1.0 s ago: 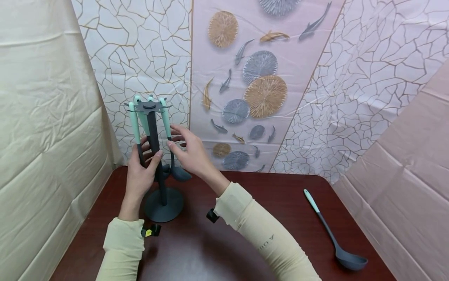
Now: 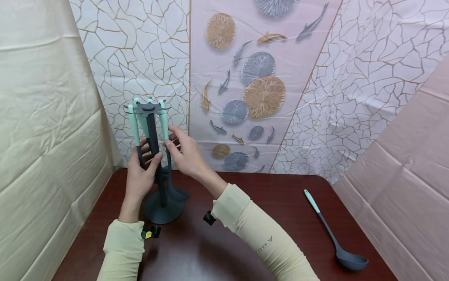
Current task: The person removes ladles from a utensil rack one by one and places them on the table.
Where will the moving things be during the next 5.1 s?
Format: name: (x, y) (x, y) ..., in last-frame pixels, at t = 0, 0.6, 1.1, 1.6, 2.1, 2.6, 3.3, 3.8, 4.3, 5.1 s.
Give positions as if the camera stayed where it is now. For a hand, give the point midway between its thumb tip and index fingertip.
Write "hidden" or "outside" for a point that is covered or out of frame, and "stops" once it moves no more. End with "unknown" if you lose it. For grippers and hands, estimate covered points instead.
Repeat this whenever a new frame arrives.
grey ladle with mint handle: (168, 155) (175, 153) (179, 152) (180, 150) (180, 150) (181, 149) (184, 149) (186, 148) (189, 149) (198, 150)
right hand: (171, 133) (175, 133) (177, 131) (178, 130) (178, 129) (180, 128) (182, 127) (184, 126) (186, 126) (195, 127)

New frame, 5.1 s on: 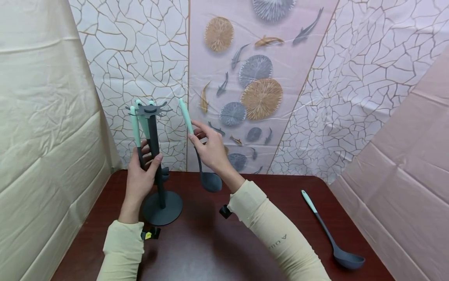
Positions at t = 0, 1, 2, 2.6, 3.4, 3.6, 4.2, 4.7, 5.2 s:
grey ladle with mint handle: (197, 151) (208, 154) (222, 158) (226, 160) (235, 165) (238, 167) (245, 170) (250, 174) (257, 176)
right hand: (194, 128) (206, 130) (223, 133) (226, 133) (234, 139) (237, 140) (244, 143) (250, 146) (256, 149)

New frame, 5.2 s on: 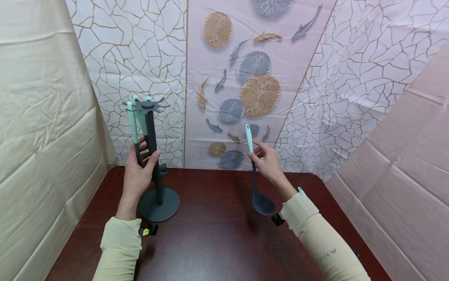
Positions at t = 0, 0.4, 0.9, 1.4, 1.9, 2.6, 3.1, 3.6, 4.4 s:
grey ladle with mint handle: (255, 173) (259, 175) (265, 180) (271, 183) (274, 189) (284, 196) (289, 201) (292, 206) (295, 216)
right hand: (254, 146) (257, 148) (263, 153) (267, 156) (274, 160) (281, 167) (284, 173) (287, 178) (289, 190)

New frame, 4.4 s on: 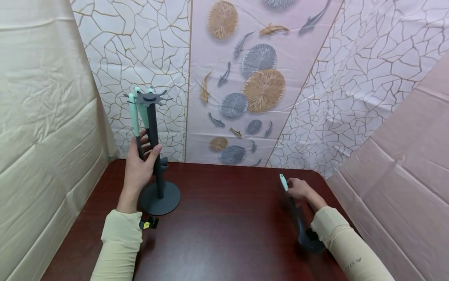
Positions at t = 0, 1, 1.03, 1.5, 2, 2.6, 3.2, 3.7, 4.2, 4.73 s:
grey ladle with mint handle: (296, 213) (299, 221) stops
right hand: (290, 187) (292, 197) (292, 197) (294, 197) (295, 199) stops

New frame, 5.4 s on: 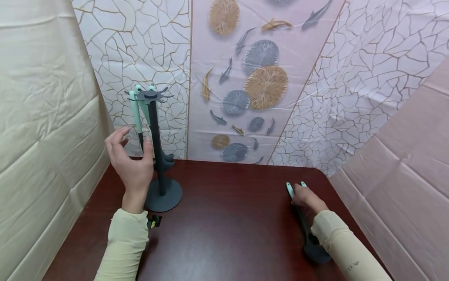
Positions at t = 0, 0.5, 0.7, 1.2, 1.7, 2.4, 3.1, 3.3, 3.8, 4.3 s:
left hand: (144, 133) (156, 134) (160, 133) (163, 136) (165, 137) (164, 138) (162, 137) (162, 136) (157, 133) (160, 137)
right hand: (296, 194) (291, 181) (287, 173) (274, 161) (268, 154) (267, 146) (263, 142) (261, 144) (254, 142) (240, 135)

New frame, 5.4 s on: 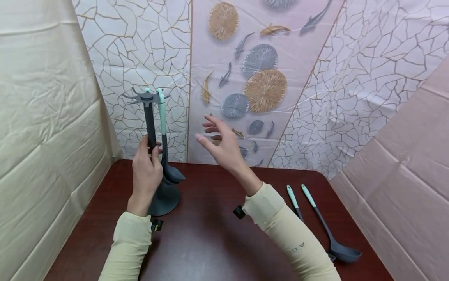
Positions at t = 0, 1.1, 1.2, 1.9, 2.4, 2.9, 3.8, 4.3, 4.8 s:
right hand: (205, 126) (179, 121) (177, 119) (169, 114) (169, 115) (171, 115) (174, 114) stops

